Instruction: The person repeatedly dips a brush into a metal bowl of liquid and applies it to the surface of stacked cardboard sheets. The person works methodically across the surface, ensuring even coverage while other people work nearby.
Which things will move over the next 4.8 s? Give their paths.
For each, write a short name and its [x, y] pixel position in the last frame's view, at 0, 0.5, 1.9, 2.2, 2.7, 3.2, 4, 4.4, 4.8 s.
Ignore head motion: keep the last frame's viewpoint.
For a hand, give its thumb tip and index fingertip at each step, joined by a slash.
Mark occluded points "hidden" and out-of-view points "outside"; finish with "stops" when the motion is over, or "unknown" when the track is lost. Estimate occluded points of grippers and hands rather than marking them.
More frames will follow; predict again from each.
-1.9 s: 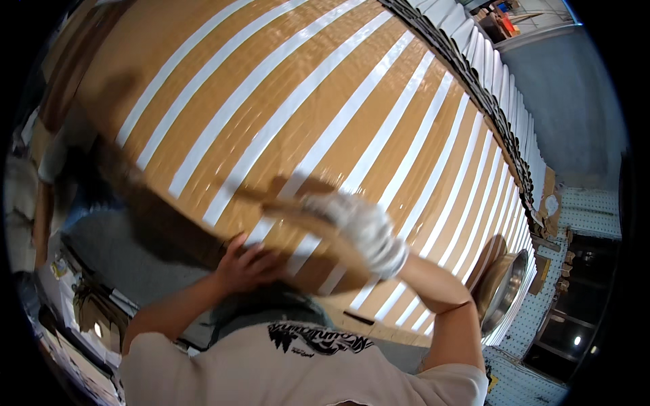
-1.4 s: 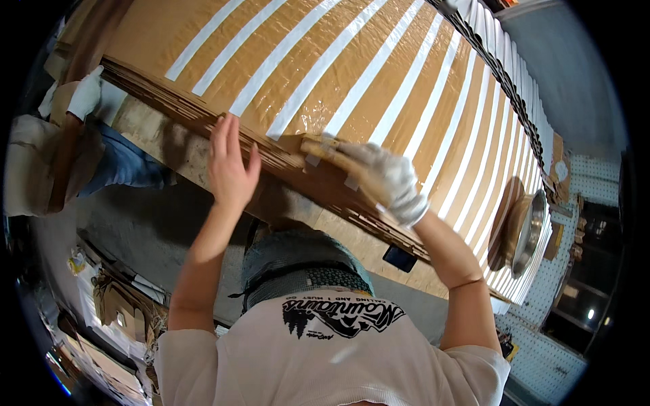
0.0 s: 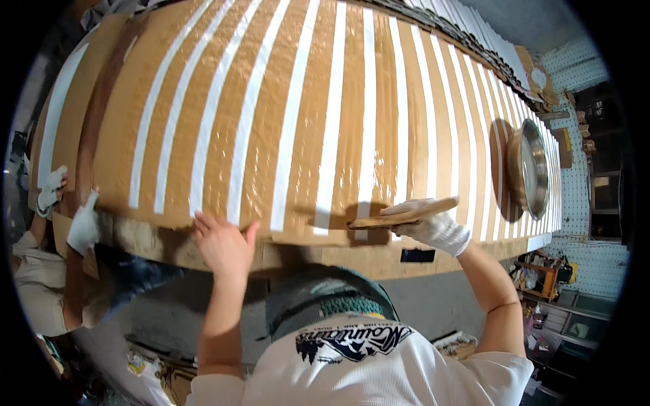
wide wooden-handled brush: [391, 219] outside [420, 57] [315, 23] [397, 87] [237, 84] [250, 139] [369, 176] [325, 173]
left hand: [253, 223]/[208, 218] [257, 233]/[222, 220] [255, 240]/[210, 225] [257, 235]/[211, 224] [253, 227]/[211, 217] [251, 225]/[208, 213] [209, 236]/[198, 220] [202, 238]/[198, 217] [211, 246]/[211, 223]
right hand: [393, 224]/[384, 206] outside/[286, 2] [415, 44]/[419, 54] [304, 25]/[316, 29] [395, 77]/[402, 82] [230, 92]/[251, 75] [247, 147]/[267, 113] [357, 178]/[376, 159] [310, 180]/[330, 155]

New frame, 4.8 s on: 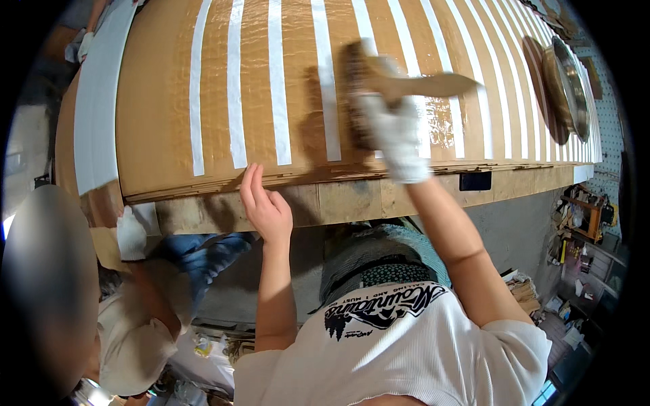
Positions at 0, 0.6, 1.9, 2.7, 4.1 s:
wide wooden-handled brush: [378, 87] [482, 114] [551, 270] [602, 120] [566, 62]
left hand: [265, 194]/[261, 168] [265, 191]/[259, 163] [555, 104]/[545, 96] [552, 131]/[544, 121] [459, 301]/[456, 298]
right hand: [364, 96]/[378, 69] [485, 116]/[490, 114] [555, 279]/[553, 272] [607, 122]/[601, 116] [572, 60]/[569, 58]

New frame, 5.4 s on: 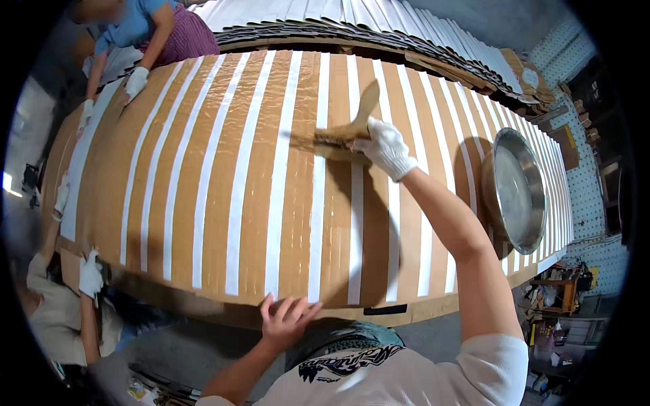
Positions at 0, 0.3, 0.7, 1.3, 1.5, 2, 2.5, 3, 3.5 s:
wide wooden-handled brush: [345, 136] [340, 70] [340, 66] [349, 239] [335, 287] [388, 292] [397, 250] [379, 73] [385, 130]
left hand: [307, 311]/[320, 303] [317, 325]/[321, 313] [314, 328]/[319, 316] [303, 311]/[322, 298] [302, 314]/[321, 298] [309, 320]/[333, 307] [325, 312]/[345, 299] [326, 327]/[332, 316] [325, 314]/[336, 307]
right hand: [355, 136]/[364, 127] [348, 74]/[347, 64] [345, 73]/[351, 65] [362, 252]/[351, 240] [360, 277]/[339, 266] [400, 281]/[391, 271] [409, 252]/[406, 237] [385, 81]/[389, 68] [395, 131]/[390, 121]

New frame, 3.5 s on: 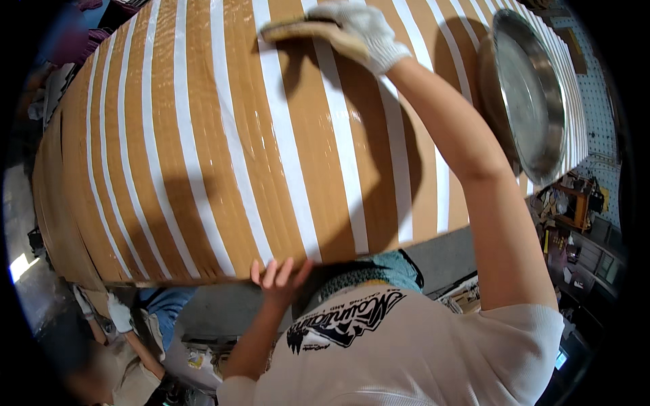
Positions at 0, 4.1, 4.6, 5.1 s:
wide wooden-handled brush: [310, 29] outside outside [224, 3]
right hand: [325, 26]/[315, 15] outside outside [213, 14]/outside

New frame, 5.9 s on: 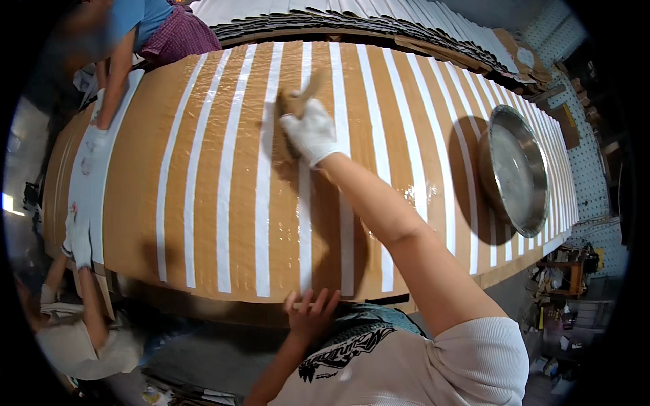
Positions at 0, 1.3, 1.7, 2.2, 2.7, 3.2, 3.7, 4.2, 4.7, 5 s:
wide wooden-handled brush: [292, 110] [442, 188] [335, 230] [426, 205] [427, 256] [368, 281] [376, 292] [339, 296] [347, 272] [346, 259]
left hand: [329, 303]/[336, 295] [264, 301]/[255, 283] [258, 302]/[255, 285] [254, 298]/[252, 279] [255, 299]/[253, 279] [258, 299]/[254, 280] [263, 301]/[258, 281] [265, 307]/[261, 286] [263, 307]/[264, 290] [263, 306]/[265, 292]
right hand: [292, 118]/[307, 101] [427, 184]/[438, 170] [338, 239]/[350, 210] [433, 219]/[431, 200] [434, 269]/[428, 255] [385, 278]/[372, 267] [393, 290]/[380, 277] [342, 293]/[321, 280] [364, 285]/[349, 268] [341, 275]/[342, 264]

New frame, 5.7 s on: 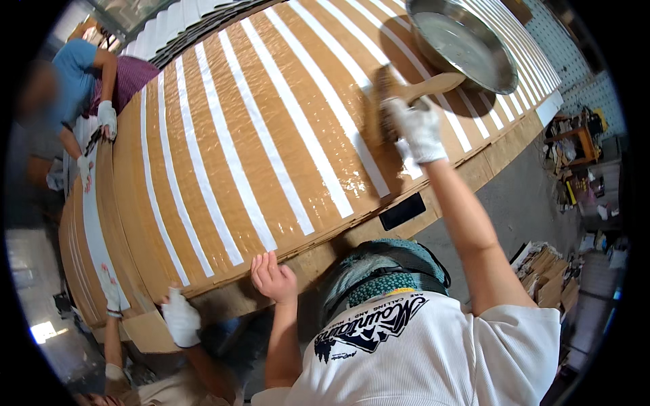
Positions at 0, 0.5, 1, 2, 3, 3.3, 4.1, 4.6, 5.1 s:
wide wooden-handled brush: [394, 99] [424, 123] [521, 208] [527, 75] [536, 45] [557, 52] [551, 51] [543, 52] [529, 38]
round metal bowl: [462, 45] [462, 45] [462, 45] [437, 52] [524, 48] [541, 55] stops
left hand: [274, 266]/[270, 251] [274, 270]/[262, 251] [438, 210]/[437, 184] [373, 42]/[383, 49] [491, 18]/[495, 34] [509, 37]/[513, 47] [531, 58]/[528, 59] [534, 143]/[531, 143] [527, 243]/[525, 239]
right hand: [378, 111]/[392, 112] [423, 131]/[430, 138] [526, 209]/[520, 209] [536, 75]/[524, 69] [541, 46]/[535, 42] [563, 53]/[557, 48] [556, 51]/[551, 50] [547, 48]/[543, 47] [532, 31]/[528, 29]

